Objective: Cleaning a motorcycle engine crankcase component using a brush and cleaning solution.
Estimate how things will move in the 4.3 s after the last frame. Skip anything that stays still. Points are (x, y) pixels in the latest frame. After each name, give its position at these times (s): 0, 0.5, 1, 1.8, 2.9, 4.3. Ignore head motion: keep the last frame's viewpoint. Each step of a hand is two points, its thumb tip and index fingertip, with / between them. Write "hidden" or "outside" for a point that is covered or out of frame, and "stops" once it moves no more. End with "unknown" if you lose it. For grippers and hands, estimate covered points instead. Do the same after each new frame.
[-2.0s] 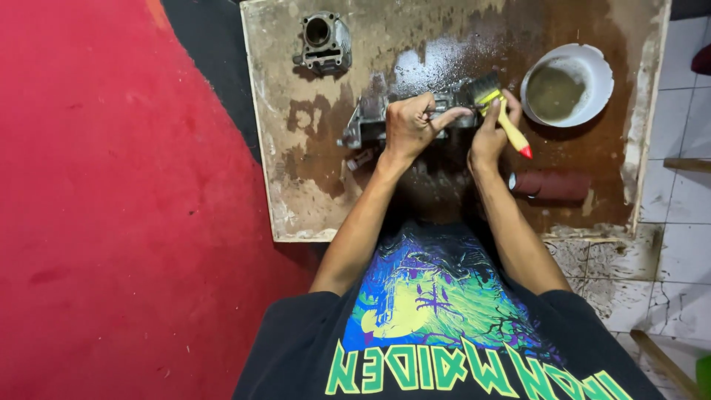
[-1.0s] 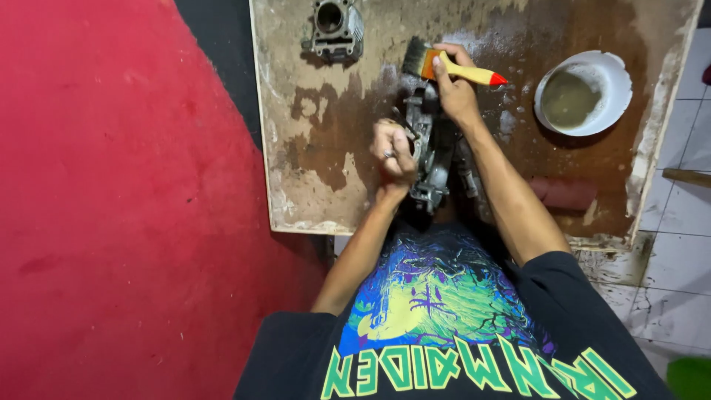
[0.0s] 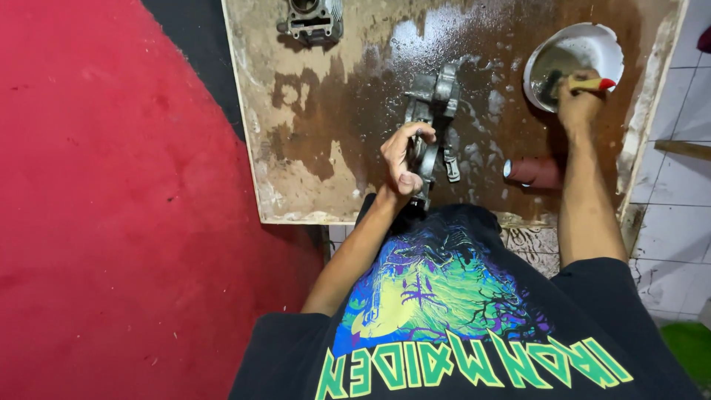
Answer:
grey metal crankcase half with long studs: (431, 133) (421, 138) (403, 142) (414, 143) (418, 132) (422, 135)
yellow paintbrush with red tip: (575, 86) (506, 125) (430, 128) (434, 110) (448, 123) (466, 140)
left hand: (407, 173)/(427, 128) (384, 163)/(414, 117) (365, 158)/(395, 119) (385, 163)/(410, 120) (398, 160)/(416, 115) (393, 166)/(412, 120)
right hand: (565, 85)/(579, 75) (482, 117)/(484, 115) (413, 131)/(422, 130) (419, 109)/(425, 109) (432, 116)/(430, 110) (437, 138)/(438, 123)

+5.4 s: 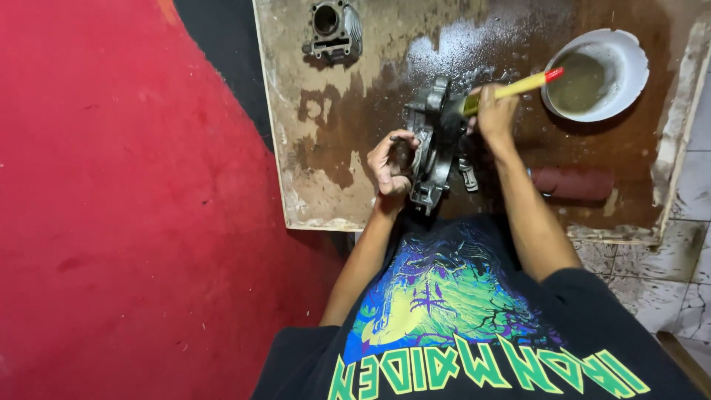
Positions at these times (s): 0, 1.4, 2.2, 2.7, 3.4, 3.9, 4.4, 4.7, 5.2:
grey metal crankcase half with long studs: (435, 144) (438, 140) (444, 130) stops
yellow paintbrush with red tip: (502, 93) (501, 109) (526, 21) (527, 10) (532, 14) (541, 16) (523, 28) (487, 69) (513, 30)
left hand: (380, 178)/(409, 137) (381, 169)/(410, 131) (444, 180)/(455, 135) (448, 180)/(457, 137) (448, 179)/(455, 137) (444, 183)/(455, 141) stops
right hand: (484, 84)/(472, 91) (486, 92)/(473, 94) (517, 14)/(507, 30) (514, 8)/(503, 28) (523, 12)/(509, 36) (530, 17)/(517, 33) (495, 54)/(498, 41) (469, 81)/(467, 70) (486, 43)/(492, 54)

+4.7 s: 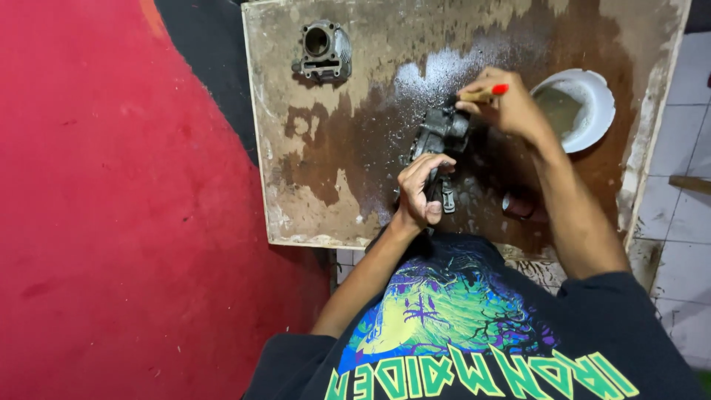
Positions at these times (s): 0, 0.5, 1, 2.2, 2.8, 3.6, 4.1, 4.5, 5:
grey metal crankcase half with long studs: (439, 148) (441, 148) (440, 152) (428, 147) (448, 157) (452, 167) stops
yellow paintbrush with red tip: (478, 97) (499, 63) (497, 59) (463, 66) (545, 145) (560, 156) (552, 153) (557, 157) (544, 153)
left hand: (441, 203)/(449, 161) (440, 203)/(447, 163) (440, 207)/(448, 166) (435, 186)/(445, 164) (461, 160)/(463, 150) (466, 191)/(468, 186) (467, 194)/(469, 187) stops
right hand: (461, 107)/(459, 97) (475, 74)/(481, 83) (472, 74)/(473, 78) (443, 87)/(441, 85) (509, 145)/(507, 144) (525, 153)/(528, 150) (515, 153)/(522, 146) (520, 155)/(526, 149) (502, 160)/(507, 152)

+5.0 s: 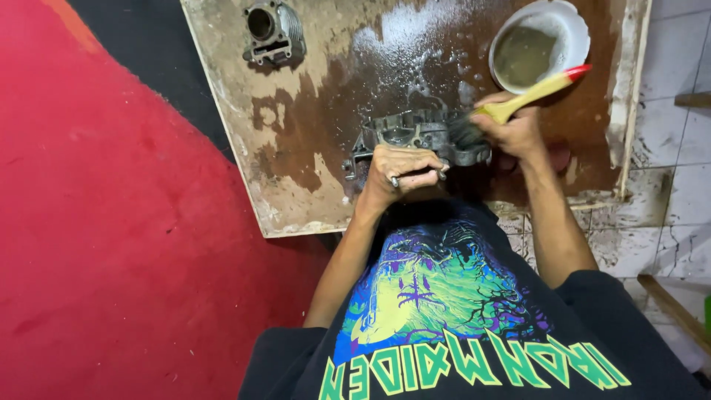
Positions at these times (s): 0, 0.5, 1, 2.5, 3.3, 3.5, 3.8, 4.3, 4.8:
grey metal crankcase half with long studs: (420, 142) (415, 141) (414, 148) (394, 150) (396, 148) (400, 148) (400, 148) (397, 149) (394, 146)
yellow paintbrush with red tip: (519, 103) (511, 110) (561, 39) (458, 132) (468, 129) (486, 129) (477, 125) (478, 129) (466, 132)
left hand: (436, 173)/(437, 167) (434, 173)/(436, 166) (439, 179)/(440, 173) (456, 197)/(454, 190) (461, 202)/(458, 195) (461, 200)/(457, 192) (463, 196)/(458, 187) stops
right hand: (476, 118)/(481, 108) (468, 129)/(475, 122) (545, 44)/(549, 36) (447, 141)/(449, 133) (452, 134)/(458, 124) (469, 135)/(474, 123) (458, 133)/(459, 129) (457, 130)/(459, 122) (450, 136)/(448, 122)

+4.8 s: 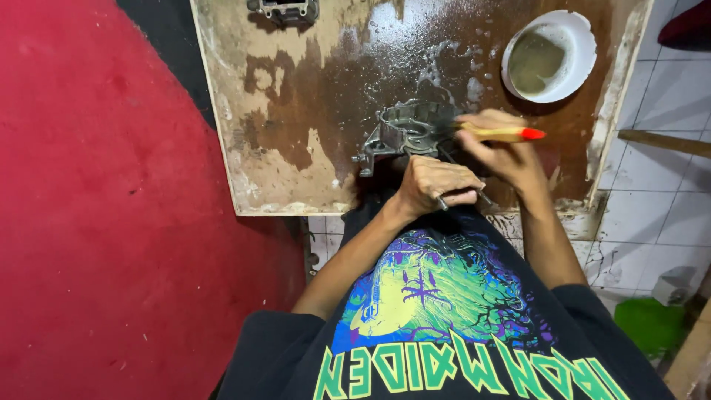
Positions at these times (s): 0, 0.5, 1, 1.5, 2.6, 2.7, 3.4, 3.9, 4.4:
grey metal crankcase half with long studs: (418, 133) (424, 136) (435, 138) (440, 138) (452, 136) (453, 137) (447, 137) stops
yellow paintbrush with red tip: (487, 131) (478, 133) (515, 138) (539, 137) (517, 117) (513, 115) (513, 114) (506, 135) (502, 155)
left hand: (477, 193)/(474, 186) (476, 191)/(476, 185) (488, 199)/(485, 192) (487, 202)/(483, 195) (458, 236)/(446, 220) (457, 236)/(446, 220) (458, 230)/(443, 222) (455, 237)/(441, 226) (452, 234)/(439, 226)
right hand: (469, 133)/(470, 118) (455, 143)/(456, 129) (486, 147)/(488, 133) (512, 138)/(514, 130) (493, 127)/(491, 125) (489, 126)/(487, 125) (491, 115)/(490, 120) (477, 139)/(476, 130) (479, 148)/(479, 140)

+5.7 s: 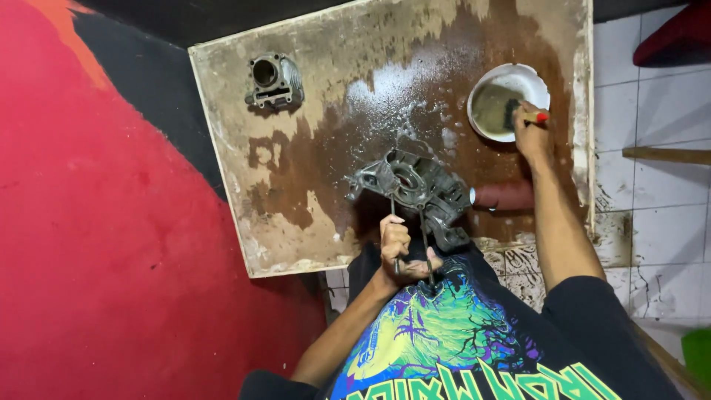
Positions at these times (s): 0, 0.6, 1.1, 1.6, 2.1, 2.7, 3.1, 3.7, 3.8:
grey metal crankcase half with long studs: (416, 187) (413, 203) (403, 216) (392, 211) (373, 172) (368, 169) stops
yellow paintbrush with red tip: (527, 116) (535, 111) (537, 119) (527, 106) (531, 104) (571, 111) (455, 171) (434, 162) (430, 154)
left hand: (430, 249)/(408, 251) (413, 245)/(393, 250) (400, 253)/(380, 245) (391, 242)/(368, 240) (367, 208)/(343, 203) (366, 204)/(341, 200) (365, 202)/(338, 196) (352, 212)/(330, 204) (350, 214)/(329, 204)
right hand: (518, 108)/(523, 101) (525, 110)/(526, 103) (525, 114)/(531, 104) (518, 106)/(520, 95) (522, 102)/(525, 88) (571, 99)/(565, 98) (431, 169)/(430, 158) (418, 161)/(417, 153) (418, 167)/(415, 156)

